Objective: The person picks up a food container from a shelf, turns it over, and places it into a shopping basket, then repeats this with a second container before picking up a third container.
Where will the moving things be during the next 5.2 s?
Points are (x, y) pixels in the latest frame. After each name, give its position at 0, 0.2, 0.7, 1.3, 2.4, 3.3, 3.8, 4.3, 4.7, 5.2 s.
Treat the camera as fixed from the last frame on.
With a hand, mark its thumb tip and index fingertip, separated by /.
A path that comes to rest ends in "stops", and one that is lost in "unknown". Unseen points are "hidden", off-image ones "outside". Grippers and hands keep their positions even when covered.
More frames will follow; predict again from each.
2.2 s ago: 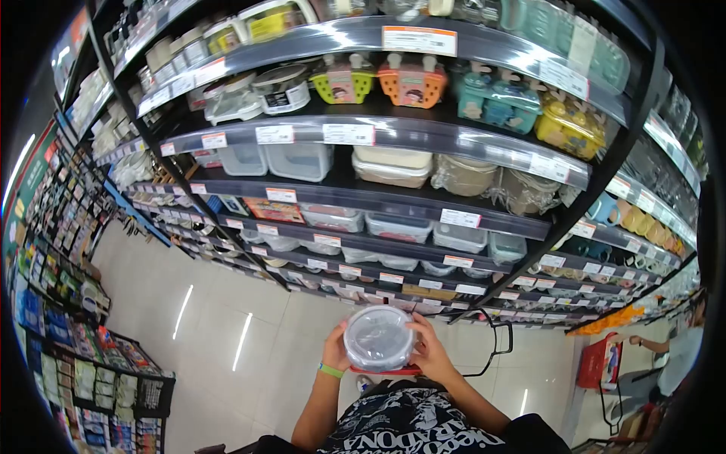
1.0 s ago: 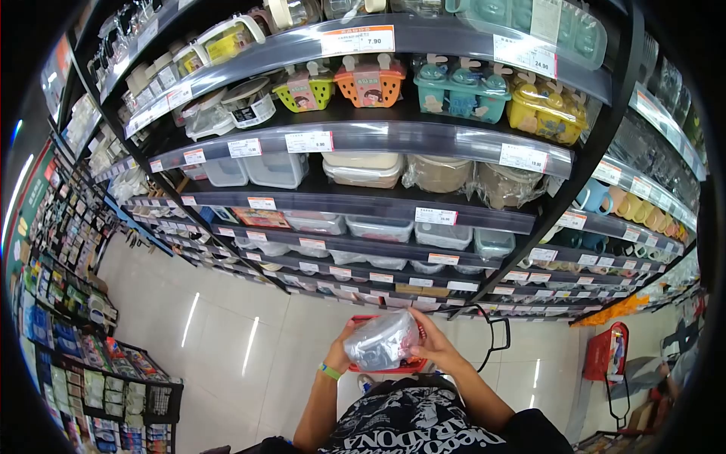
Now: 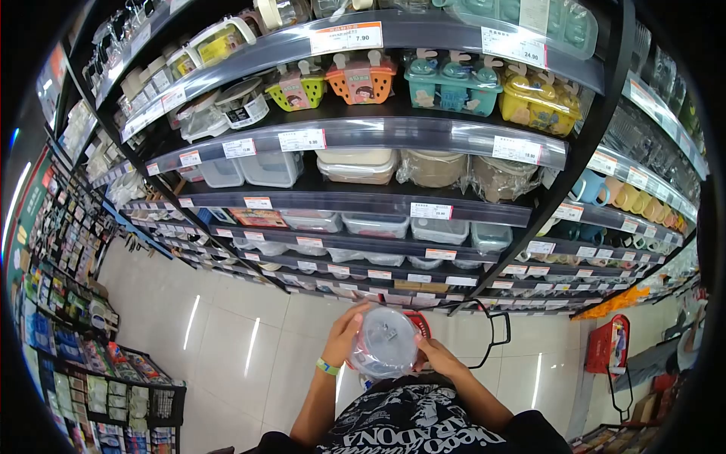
round clear plastic food container: (382, 342) (379, 340) (378, 341) (387, 338) (394, 329) (415, 380) (417, 344) (411, 328) stops
left hand: (358, 314)/(368, 305) (344, 312)/(364, 311) (353, 325)/(374, 321) (355, 322)/(368, 317) (363, 324)/(371, 308) (398, 374)/(397, 367) (360, 409)/(356, 404) (342, 425)/(339, 422) (360, 407)/(360, 405) (405, 391)/(406, 390)
right hand: (419, 336)/(410, 354) (422, 334)/(415, 355) (416, 357)/(413, 327) (416, 346)/(417, 332) (436, 323)/(418, 327) (430, 367)/(434, 366) (427, 341)/(426, 346) (430, 358)/(430, 360) (461, 375)/(462, 375) (482, 369)/(482, 368)

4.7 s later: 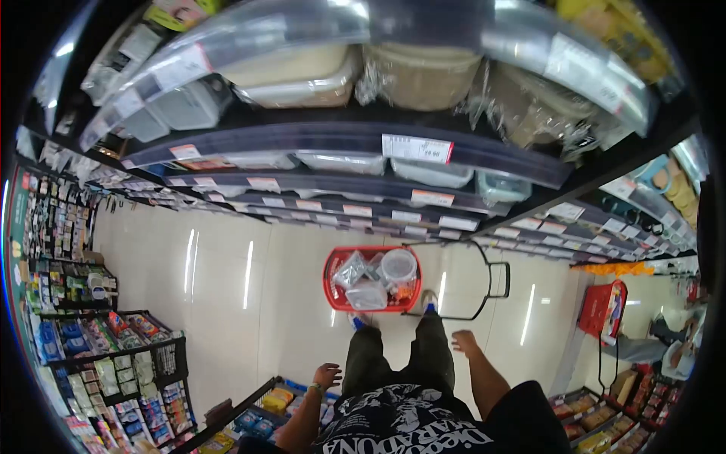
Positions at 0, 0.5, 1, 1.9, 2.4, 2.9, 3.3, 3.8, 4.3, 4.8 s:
left hand: (338, 370)/(339, 366) (387, 353)/(388, 350) (383, 395)/(385, 392) (380, 417)/(378, 411) (358, 383)/(361, 378) (374, 404)/(374, 408) (361, 360)/(358, 362) (374, 353)/(375, 350) (353, 341)/(357, 340) (353, 339)/(357, 338)
right hand: (451, 335)/(452, 334) (475, 328)/(474, 326) (467, 326)/(467, 329) (470, 385)/(473, 380) (402, 323)/(405, 323) (425, 307)/(420, 302) (447, 310)/(446, 307) (435, 324)/(435, 326) (446, 352)/(446, 354) (410, 297)/(422, 301)

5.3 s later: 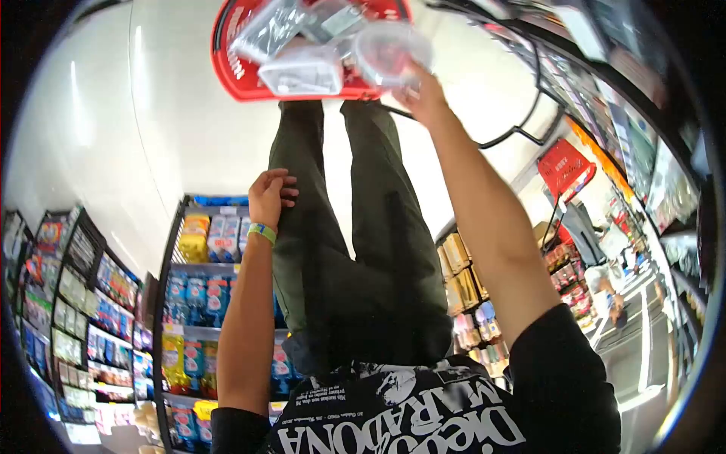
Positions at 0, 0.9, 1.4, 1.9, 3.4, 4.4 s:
round clear plastic food container: (391, 54) (442, 223) (299, 237) hidden (382, 187) hidden
left hand: (281, 178)/(287, 172) (201, 197)/(207, 187) (157, 331)/(174, 257) (155, 213)/(127, 195) (314, 202)/(318, 172) (314, 247)/(299, 213)
right hand: (410, 59)/(408, 63) (457, 246)/(439, 226) (382, 288)/(339, 219) (376, 194)/(381, 180) (445, 256)/(425, 218) (660, 118)/(651, 96)

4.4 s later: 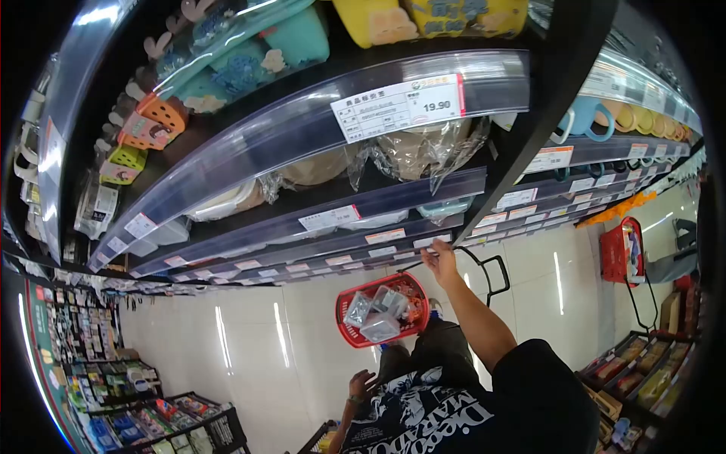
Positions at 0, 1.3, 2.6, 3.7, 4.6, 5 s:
large rectangular plastic-wrapped food container: (357, 309) (357, 309) (357, 309) (356, 313) (410, 360) (407, 354)
left hand: (375, 381)/(369, 370) (363, 394)/(364, 391) (368, 364)/(371, 363) (369, 368)/(372, 366) (381, 355)/(386, 356) (377, 356)/(384, 353)
right hand: (435, 245)/(434, 240) (430, 317)/(432, 317) (420, 355)/(421, 355) (344, 305)/(356, 302) (414, 342)/(417, 338) (413, 333)/(415, 330)

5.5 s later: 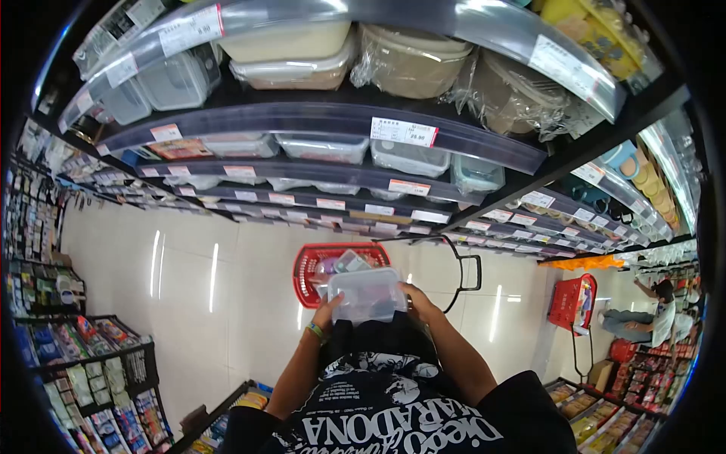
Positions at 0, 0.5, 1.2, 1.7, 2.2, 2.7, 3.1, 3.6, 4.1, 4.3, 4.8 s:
large rectangular plastic-wrapped food container: (366, 295) (390, 290) (366, 288) (348, 286) (333, 290) (404, 210) (423, 169) (416, 159) (346, 147) (319, 148) (322, 148)
left hand: (342, 295)/(340, 288) (363, 311)/(366, 265) (327, 291)/(325, 267) (312, 284)/(316, 267) (304, 283)/(317, 275) (321, 240)/(336, 223) (367, 206)/(366, 168) (375, 166)/(374, 142) (318, 147)/(309, 124) (286, 149)/(275, 129) (281, 225)/(274, 206)
right hand: (401, 282)/(395, 284) (429, 293)/(405, 292) (398, 314)/(407, 283) (371, 297)/(370, 265) (367, 283)/(365, 268) (454, 235)/(436, 224) (485, 190)/(481, 176) (465, 164)/(473, 153) (390, 156)/(402, 137) (354, 143)/(361, 127) (408, 205)/(406, 200)

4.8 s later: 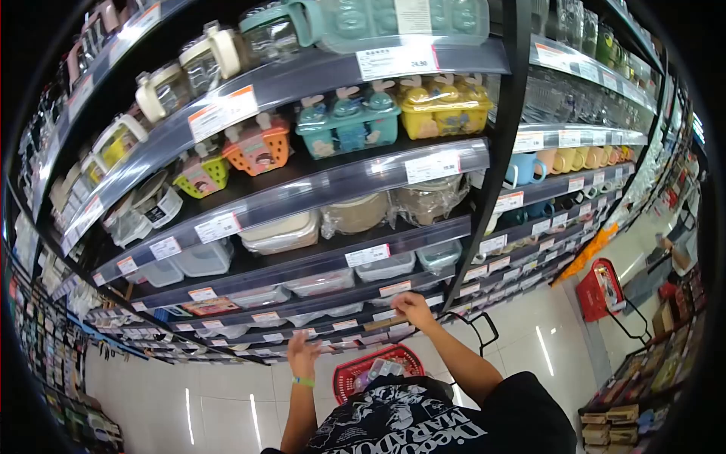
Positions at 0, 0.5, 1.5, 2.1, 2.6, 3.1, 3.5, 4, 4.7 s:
small rectangular clear food container with white lid: hidden hidden (377, 394) (377, 394) (377, 393) (403, 404) (378, 397) (382, 387) (386, 317)
left hand: (310, 345)/(301, 334) (326, 440)/(326, 440) outside (372, 429)/(369, 427) (370, 400)/(363, 399) (386, 413)/(384, 412) (356, 401)/(356, 396) (361, 394)/(357, 390) (359, 341)/(358, 329)
right hand: (397, 300)/(394, 297) (440, 276)/(437, 277) (401, 290)/(400, 293) (399, 385)/(405, 382) (385, 394)/(387, 382) (412, 404)/(411, 392) (393, 397)/(393, 386) (401, 386)/(396, 385) (419, 324)/(420, 311)

